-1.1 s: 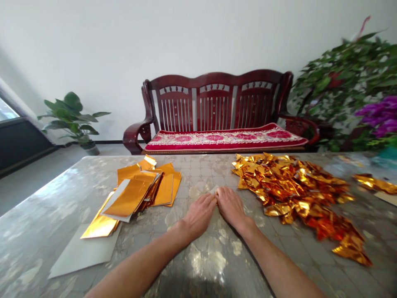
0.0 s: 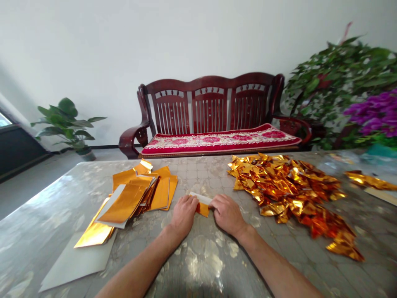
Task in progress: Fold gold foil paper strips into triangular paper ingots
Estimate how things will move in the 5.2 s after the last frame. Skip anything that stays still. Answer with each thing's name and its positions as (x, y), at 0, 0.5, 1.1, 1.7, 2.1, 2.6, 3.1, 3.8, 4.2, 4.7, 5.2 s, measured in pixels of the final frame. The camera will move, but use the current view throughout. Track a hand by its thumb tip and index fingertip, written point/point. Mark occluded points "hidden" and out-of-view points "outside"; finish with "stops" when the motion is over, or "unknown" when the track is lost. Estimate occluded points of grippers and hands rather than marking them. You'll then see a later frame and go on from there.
left hand: (196, 205)/(197, 206) (205, 217)/(204, 211) (200, 217)/(202, 211) (197, 214)/(200, 216) (200, 213)/(201, 215) (195, 214)/(197, 217) (197, 213)/(197, 215) (196, 210)/(195, 213) (198, 209)/(196, 211) stops
right hand: (217, 206)/(210, 210) (216, 207)/(209, 211) (207, 213)/(208, 213) (206, 208)/(209, 211) (203, 212)/(206, 213) (203, 211)/(206, 213) (202, 209)/(205, 212) (203, 208)/(205, 210) (202, 206)/(205, 209) (205, 206)/(206, 209) (207, 205)/(207, 208)

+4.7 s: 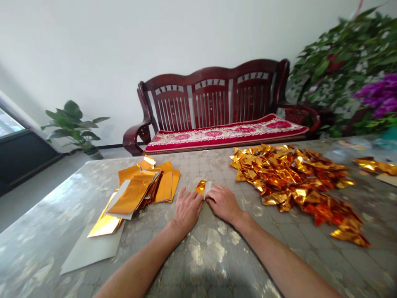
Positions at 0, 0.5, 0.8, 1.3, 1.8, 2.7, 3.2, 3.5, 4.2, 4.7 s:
gold foil paper strip with white edge: (203, 190) (202, 190) (199, 189) (197, 194) (200, 208) (205, 208) (206, 210) (208, 210) stops
left hand: (202, 200)/(202, 202) (201, 198)/(199, 203) (202, 195)/(200, 201) (203, 201)/(209, 194) (200, 201)/(197, 193) (203, 193)/(200, 200) (203, 194)/(203, 199) (205, 196)/(204, 192) (206, 201)/(208, 200) (206, 201)/(208, 200)
right hand: (207, 198)/(208, 201) (209, 197)/(209, 199) (213, 198)/(212, 200) (210, 197)/(210, 197) (209, 197)/(208, 198) (210, 194)/(208, 196) (212, 195)/(211, 197) (215, 196)/(213, 198) stops

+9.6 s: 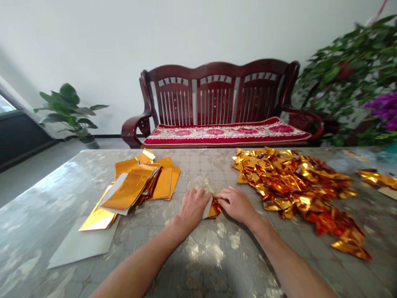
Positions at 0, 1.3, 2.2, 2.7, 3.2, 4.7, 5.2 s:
gold foil paper strip with white edge: (212, 208) (209, 201) (205, 204) (202, 205) (205, 196) stops
left hand: (203, 202)/(211, 196) (204, 204)/(204, 204) (204, 227)/(212, 216) (189, 209)/(194, 203) (196, 208)/(199, 208) (190, 217)/(200, 216) (188, 215)/(200, 214)
right hand: (220, 199)/(213, 200) (216, 200)/(211, 199) (211, 201)/(212, 204) (209, 205)/(210, 206) (210, 203)/(209, 205) (204, 204)/(206, 207) (205, 204)/(206, 206)

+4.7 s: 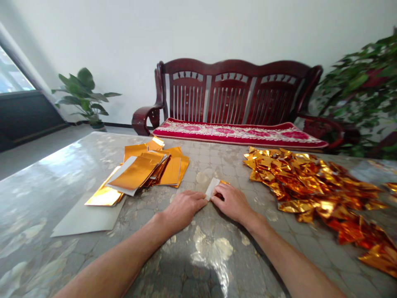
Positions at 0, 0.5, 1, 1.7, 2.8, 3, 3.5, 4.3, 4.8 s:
left hand: (198, 207)/(209, 208) (197, 205)/(209, 205) (205, 196)/(210, 195) (212, 190)/(210, 192) (212, 194)/(201, 185) (211, 193)/(201, 185) (207, 194)/(200, 184) (204, 195)/(198, 182) (206, 196)/(207, 183)
right hand: (213, 196)/(215, 199) (214, 196)/(215, 198) (214, 191)/(215, 194) (215, 187)/(216, 192) (212, 191)/(209, 193) (211, 192)/(209, 194) (210, 194)/(210, 195) (214, 192)/(213, 190) (213, 193)/(212, 191)

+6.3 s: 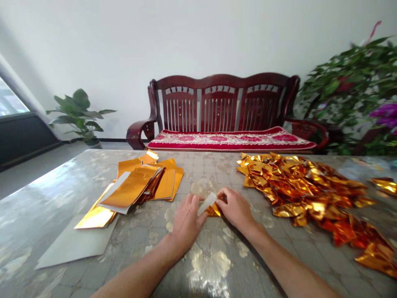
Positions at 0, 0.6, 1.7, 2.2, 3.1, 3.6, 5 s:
gold foil paper strip with white edge: (210, 205) (209, 213) (211, 215) (211, 216) (209, 214) (207, 212) (207, 211)
left hand: (204, 212)/(205, 202) (202, 197)/(204, 200) (205, 198)/(206, 202) (207, 198)/(207, 202) (203, 195)/(202, 201) (204, 192)/(200, 197) (206, 191)/(202, 195)
right hand: (219, 199)/(218, 199) (213, 197)/(210, 193) (214, 196)/(214, 201) (214, 196)/(215, 203) (217, 201)/(213, 197) (217, 202)/(212, 202) (215, 203)/(211, 206)

